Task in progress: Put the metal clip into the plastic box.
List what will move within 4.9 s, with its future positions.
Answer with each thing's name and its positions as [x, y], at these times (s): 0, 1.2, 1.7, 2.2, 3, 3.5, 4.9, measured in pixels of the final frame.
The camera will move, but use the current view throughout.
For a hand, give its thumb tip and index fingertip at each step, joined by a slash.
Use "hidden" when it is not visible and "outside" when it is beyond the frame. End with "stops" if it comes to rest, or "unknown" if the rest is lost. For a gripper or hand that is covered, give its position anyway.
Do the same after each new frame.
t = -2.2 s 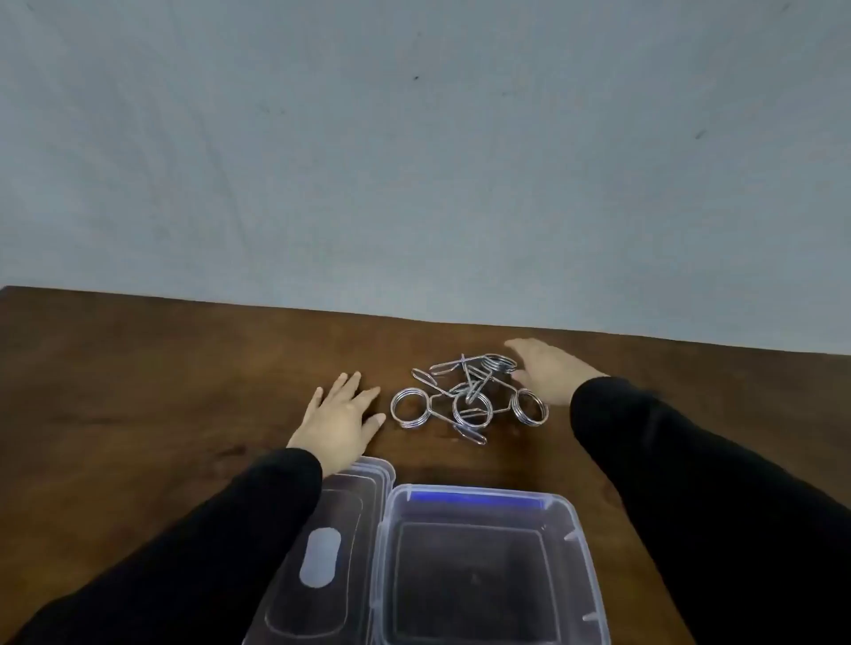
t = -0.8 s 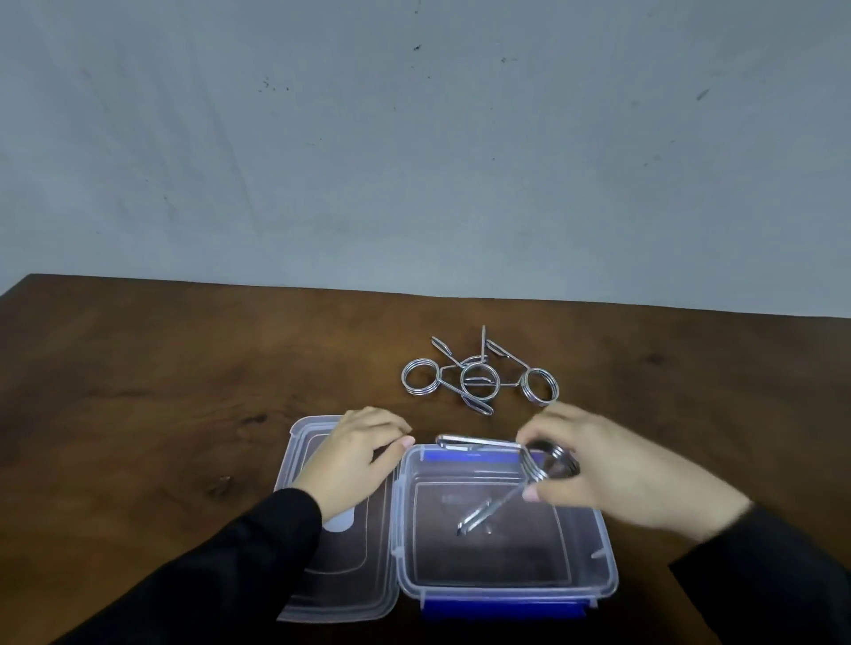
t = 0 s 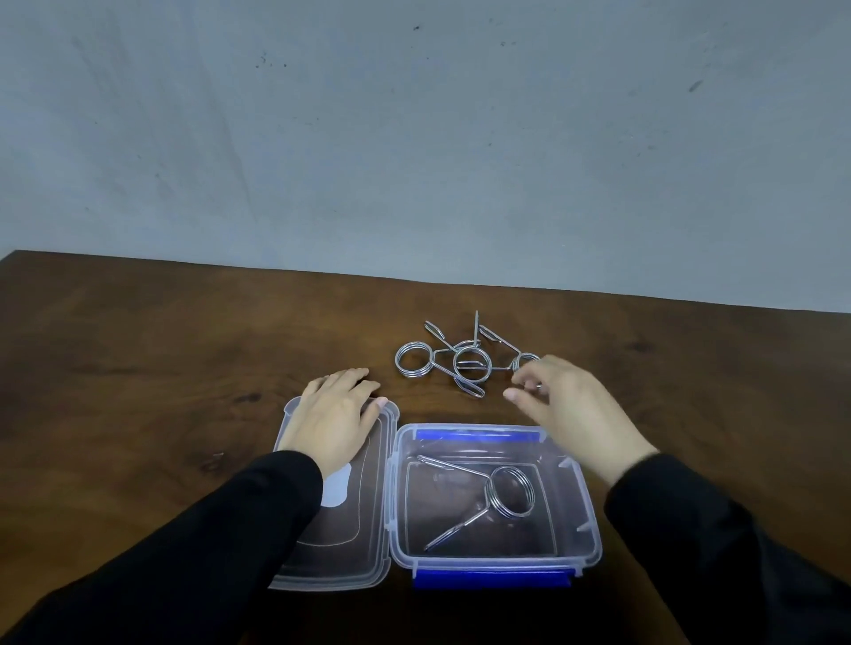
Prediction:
metal spring clip: [511, 360] [522, 364] [459, 463] [463, 471] [453, 486] stops
metal spring clip: [465, 350] [465, 350] [465, 350] [465, 350] [465, 350] [465, 350] [487, 492]
left hand: [376, 397]/[371, 388] [412, 369]/[419, 367] [456, 418]/[466, 445] [468, 429]/[468, 457] [373, 394]/[381, 399] [388, 392]/[386, 394] [389, 396]/[386, 390]
right hand: [506, 396]/[514, 388] [490, 387]/[526, 379] [483, 476]/[483, 394] [479, 510]/[467, 435] [464, 521]/[449, 457] [488, 415]/[492, 398] [494, 519]/[478, 457]

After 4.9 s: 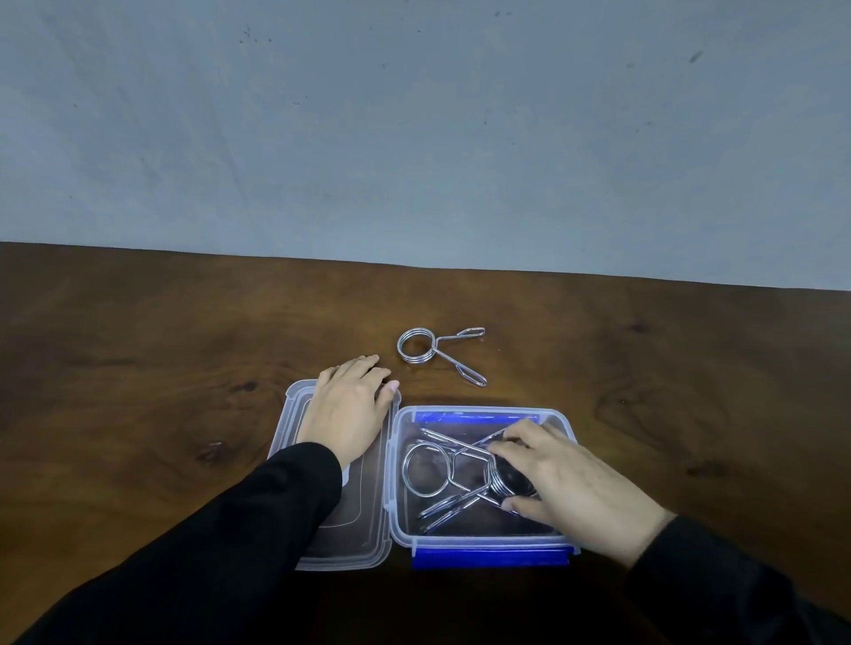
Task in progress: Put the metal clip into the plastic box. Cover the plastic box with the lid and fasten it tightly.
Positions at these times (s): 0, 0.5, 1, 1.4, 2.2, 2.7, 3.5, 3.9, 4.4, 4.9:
metal spring clip: [436, 347] [436, 347] [436, 347] [437, 348] [452, 469] [446, 467] [447, 473] [447, 475] [448, 484] [448, 484]
clear plastic lid: [334, 471] [334, 471] [334, 471] [334, 471] [334, 471] [334, 471] [334, 471] [334, 471] [328, 475] [432, 403]
left hand: [387, 382]/[383, 376] [386, 381]/[383, 377] [387, 381]/[383, 377] [387, 381]/[383, 377] [387, 382]/[384, 379] [385, 381]/[383, 378] [387, 380]/[384, 375] [376, 376]/[375, 366] [276, 431]/[268, 450] [432, 361]/[408, 344]
right hand: [494, 500]/[477, 439] [492, 505]/[479, 432] [481, 390]/[483, 359] [443, 367]/[446, 335] [461, 492]/[460, 459] [440, 492]/[439, 451] [439, 496]/[443, 454] [452, 479]/[449, 442] [463, 504]/[462, 514] [606, 346]/[538, 339]

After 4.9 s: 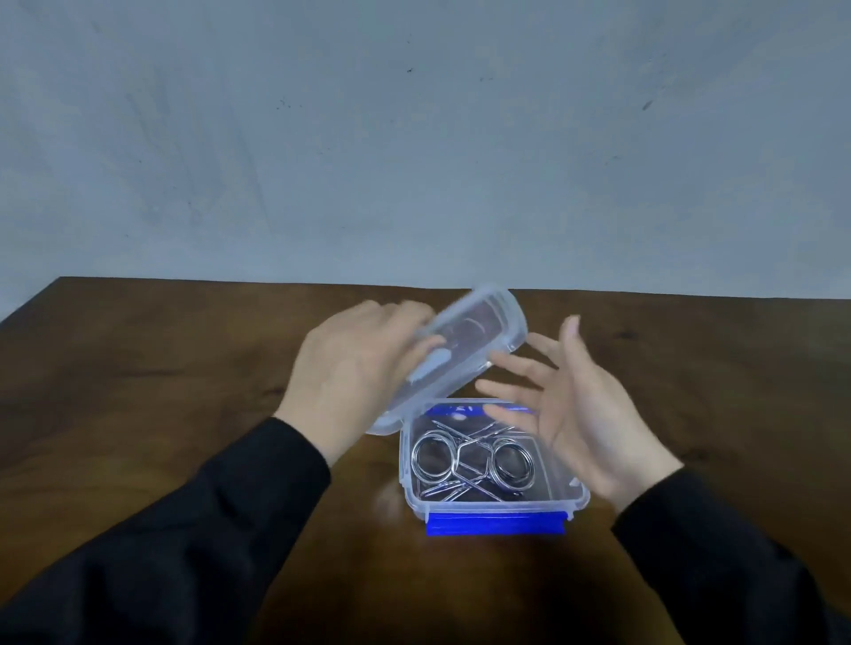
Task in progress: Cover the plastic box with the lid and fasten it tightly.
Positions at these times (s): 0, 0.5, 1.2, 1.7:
clear plastic lid: [436, 359] [495, 426] [491, 448] [493, 447]
left hand: [436, 335]/[417, 326] [408, 395]/[384, 381] [424, 401]/[412, 385] [458, 551]/[460, 463]
right hand: [568, 320]/[522, 327] [561, 416]/[543, 405] [557, 430]/[563, 403] [486, 384]/[513, 419]

